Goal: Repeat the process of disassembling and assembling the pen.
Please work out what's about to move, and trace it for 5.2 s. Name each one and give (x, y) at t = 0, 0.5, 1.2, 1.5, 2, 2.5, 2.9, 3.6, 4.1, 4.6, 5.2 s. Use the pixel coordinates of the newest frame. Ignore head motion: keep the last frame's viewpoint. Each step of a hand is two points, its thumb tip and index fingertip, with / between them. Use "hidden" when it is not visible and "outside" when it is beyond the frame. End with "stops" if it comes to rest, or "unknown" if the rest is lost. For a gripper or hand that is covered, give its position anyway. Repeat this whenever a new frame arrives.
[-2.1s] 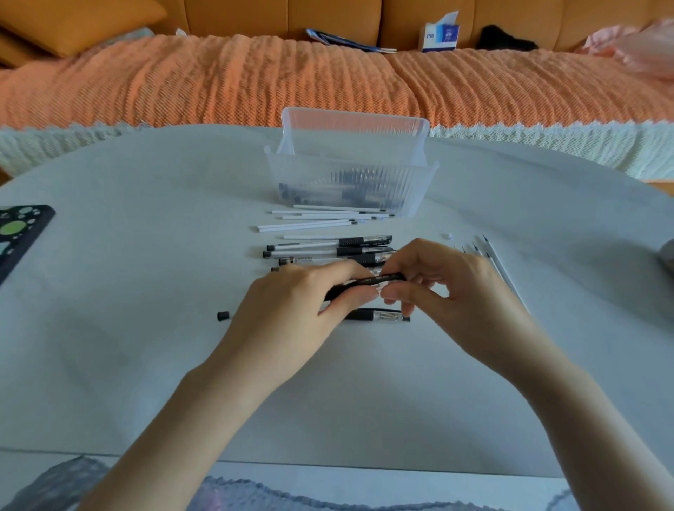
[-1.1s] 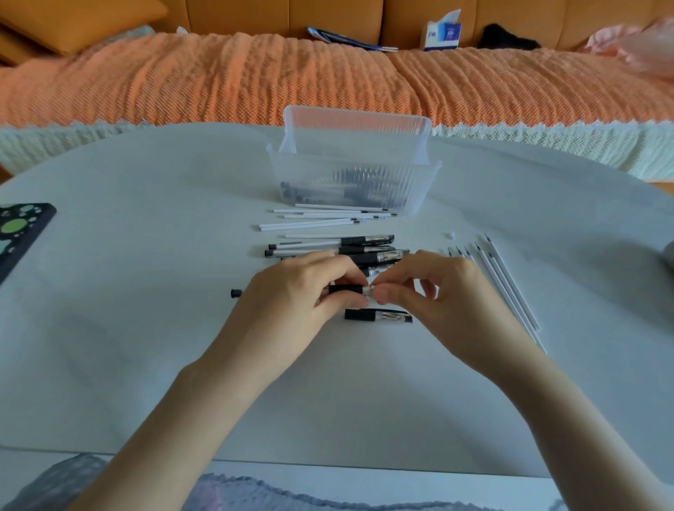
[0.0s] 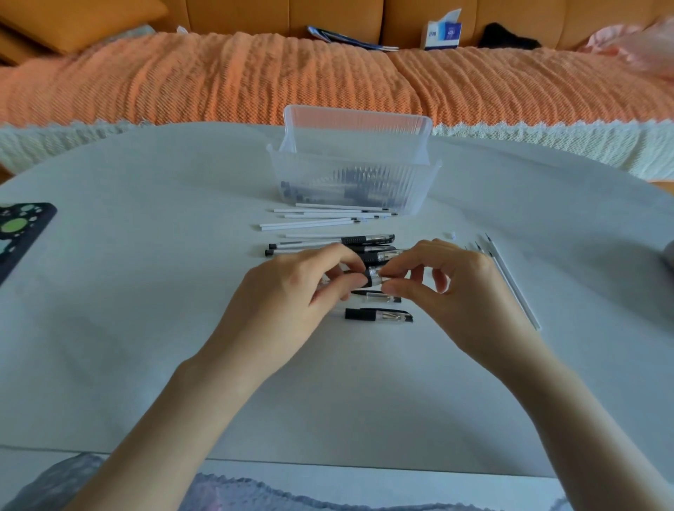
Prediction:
clear pen barrel with black grip: (339, 274) (330, 272) (336, 271) (338, 270) (341, 281) (339, 281) (335, 281) (323, 276) (313, 245) (305, 236) (304, 236)
silver cone pen tip: (378, 278) (401, 268) (404, 273) (405, 275) stops
translucent pen refill: hidden hidden (377, 263) (382, 253) (489, 260) (493, 297) (494, 323) hidden hidden hidden hidden
white pen refill: (311, 223) (311, 223) (311, 223) (311, 223) (311, 223) (311, 223) (311, 223) (310, 227) (361, 229) (378, 235) (376, 241)
left hand: (374, 283)/(363, 270) (353, 277)/(344, 267) (363, 274)/(352, 263) (370, 273)/(354, 263) (367, 288)/(358, 276) (368, 287)/(358, 275) (363, 288)/(352, 276) (346, 282)/(339, 274) (313, 248)/(328, 244) (301, 241)/(315, 239) (298, 241)/(313, 239)
right hand: (382, 285)/(379, 278) (398, 274)/(400, 273) (384, 264)/(381, 261) (393, 252)/(388, 255) (506, 204)/(500, 210) (473, 245)/(472, 246) (408, 222)/(394, 219) (351, 220)/(351, 217) (419, 245)/(416, 249) (436, 253)/(433, 255) (431, 258)/(430, 260)

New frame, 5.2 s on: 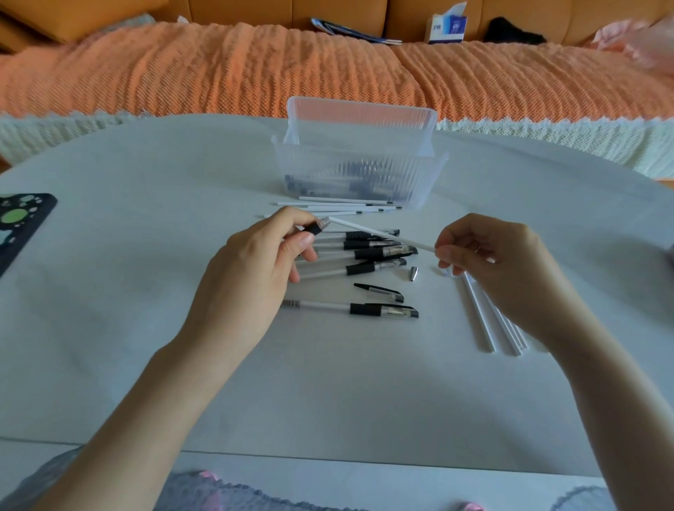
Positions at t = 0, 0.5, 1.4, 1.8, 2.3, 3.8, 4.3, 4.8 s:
clear pen barrel with black grip: (310, 230) (298, 250) (328, 277) (332, 283) (314, 276) (321, 279) (323, 282) (325, 282)
silver cone pen tip: (413, 274) (413, 274) (413, 274) (413, 274) (413, 274) (372, 269) (370, 276) (372, 275)
white pen refill: (384, 235) (389, 251) (372, 270) (375, 274) (355, 268) hidden hidden hidden
left hand: (304, 234)/(319, 232) (314, 255)/(325, 247) (368, 281)/(370, 264) (369, 276)/(369, 274) (351, 272)/(348, 269) (354, 282)/(357, 272) (363, 286)/(358, 263) (366, 287)/(355, 269)
right hand: (437, 254)/(437, 255) (450, 255)/(442, 256) (381, 269)/(380, 274) (378, 275)/(380, 282) (431, 288)/(433, 283) (378, 276)/(383, 272) (367, 285)/(364, 268) (362, 281)/(366, 271)

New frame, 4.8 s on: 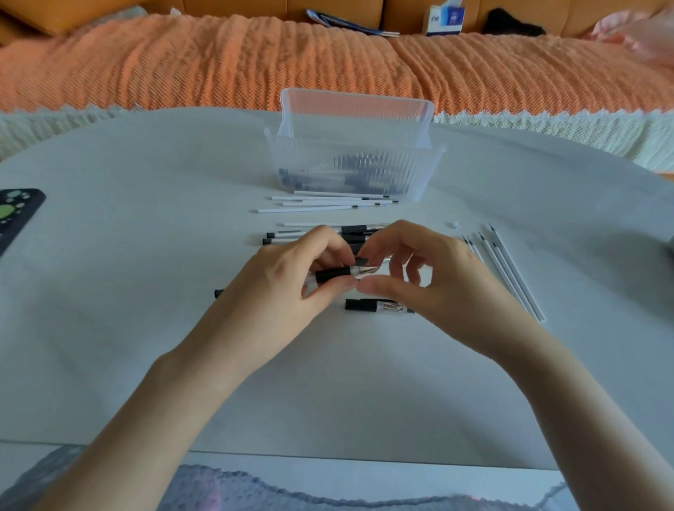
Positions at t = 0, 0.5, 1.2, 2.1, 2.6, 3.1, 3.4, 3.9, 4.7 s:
clear pen barrel with black grip: (319, 277) (321, 278) (322, 263) (304, 259) (307, 262) (311, 271) (315, 267) (299, 237) (349, 113)
clear pen cap with black clip: (378, 288) (378, 288) (378, 288) (388, 264) (387, 257) (374, 268) (371, 260) (351, 224) (380, 111)
silver cone pen tip: (366, 270) (361, 274) (374, 259) (362, 253) (365, 260) hidden hidden hidden hidden
left hand: (361, 282)/(349, 264) (367, 283)/(354, 266) (354, 270)/(346, 257) (340, 263)/(332, 254) (338, 268)/(336, 256) (345, 277)/(348, 263) (345, 270)/(348, 258) (322, 234)/(322, 228) (354, 119)/(361, 108)
right hand: (356, 275)/(360, 265) (354, 276)/(361, 275) (373, 242)/(376, 267) (385, 272)/(389, 267) (381, 264)/(383, 256) (366, 275)/(366, 266) (363, 267)/(361, 260) (385, 263)/(378, 243) (379, 270)/(380, 260)

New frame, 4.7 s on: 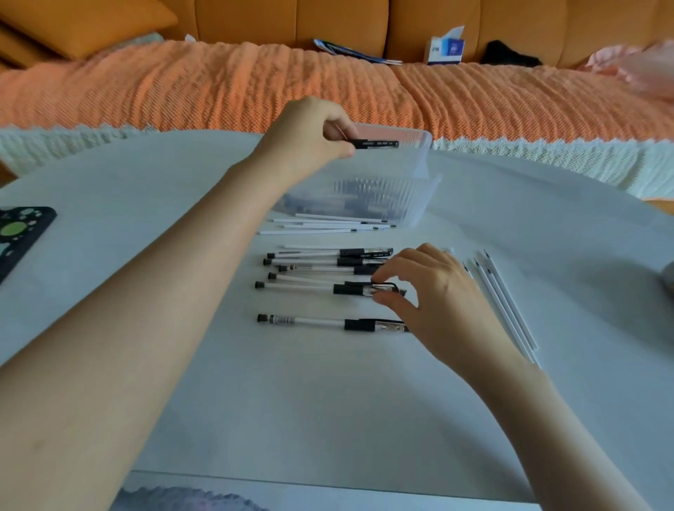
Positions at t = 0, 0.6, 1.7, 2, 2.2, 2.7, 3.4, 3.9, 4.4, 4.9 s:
clear pen barrel with black grip: (326, 288) (342, 266) (301, 281) (309, 286) (316, 290) (327, 290) (326, 281) (322, 274) (327, 275) (334, 277)
clear pen cap with black clip: (382, 290) (392, 263) (388, 289) (369, 303) (377, 301) stops
silver cone pen tip: hidden hidden (341, 272) (350, 284) (358, 290) (371, 292) (373, 286) (376, 295) (372, 315) (372, 315)
translucent pen refill: hidden hidden hidden hidden hidden hidden hidden hidden (361, 268) (402, 248)
left hand: (355, 149)/(361, 139) (371, 235)/(377, 236) (349, 288)/(325, 270) (346, 292)/(334, 279) (354, 298)/(344, 283) (368, 307)/(360, 273) (362, 288)/(354, 275) (345, 279)/(345, 267) (350, 278)/(350, 268) (354, 283)/(354, 272)
right hand: (375, 295)/(377, 284) (386, 269)/(386, 258) (382, 296)/(380, 287) (369, 306)/(371, 294) (367, 286)/(363, 274) (365, 294)/(365, 292) (373, 290)/(374, 286) (371, 294)/(372, 297) (367, 281)/(365, 279) (449, 224)/(440, 229)

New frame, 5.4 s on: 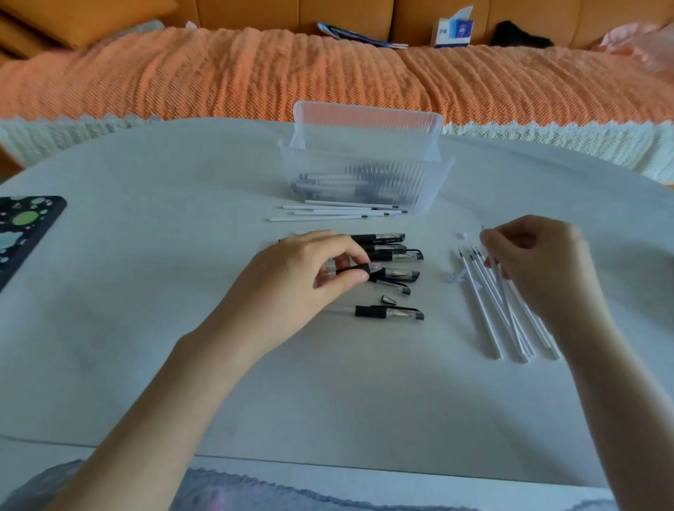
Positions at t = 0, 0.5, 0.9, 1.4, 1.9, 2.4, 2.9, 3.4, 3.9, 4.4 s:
clear pen barrel with black grip: (345, 271) (341, 267) (337, 264) (327, 253) (322, 234) (320, 234) (310, 239) (335, 271) (339, 278) (331, 277)
translucent pen refill: (503, 292) (506, 322) hidden hidden hidden hidden hidden hidden hidden hidden
white pen refill: (332, 217) (332, 217) (332, 217) (332, 198) (387, 240) (386, 244) (388, 250) (376, 272) stops
left hand: (371, 275)/(367, 269) (362, 270)/(364, 264) (359, 268)/(358, 264) (348, 256)/(348, 250) (327, 238)/(332, 234) (327, 237)/(330, 232) (327, 244)/(329, 238) (363, 278)/(368, 267) (370, 282)/(382, 270) (388, 281)/(377, 267)
right hand: (487, 233)/(482, 247) (453, 229)/(440, 222) (354, 210)/(343, 204) (369, 195)/(366, 195) (430, 256)/(428, 259) (428, 260)/(427, 263) (432, 264)/(427, 264) (386, 277)/(385, 272) (380, 281)/(381, 281) (386, 270)/(383, 282)

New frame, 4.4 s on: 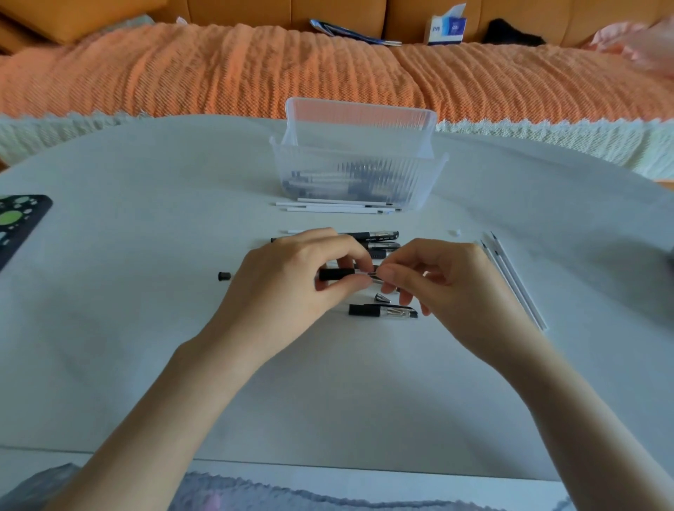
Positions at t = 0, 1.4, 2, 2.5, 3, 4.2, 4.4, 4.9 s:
clear pen barrel with black grip: (323, 275) (314, 270) (313, 272) (317, 273) (328, 280) (331, 274) (330, 270) (330, 261)
silver cone pen tip: (381, 298) (380, 298) (378, 298) (375, 272) (370, 278) (373, 273) (373, 270) (384, 264)
left hand: (382, 279)/(370, 265) (358, 272)/(358, 265) (350, 273)/(357, 268) (354, 274)/(358, 267) (362, 285)/(367, 276) (367, 285)/(364, 269) (369, 286)/(363, 265) (341, 273)/(351, 263)
right hand: (380, 268)/(376, 280) (382, 293)/(378, 294) (379, 290)/(372, 289) (384, 275)/(382, 274) (369, 278)/(368, 279) (370, 268)/(376, 280) (372, 266)/(378, 275) (381, 260)/(387, 275)

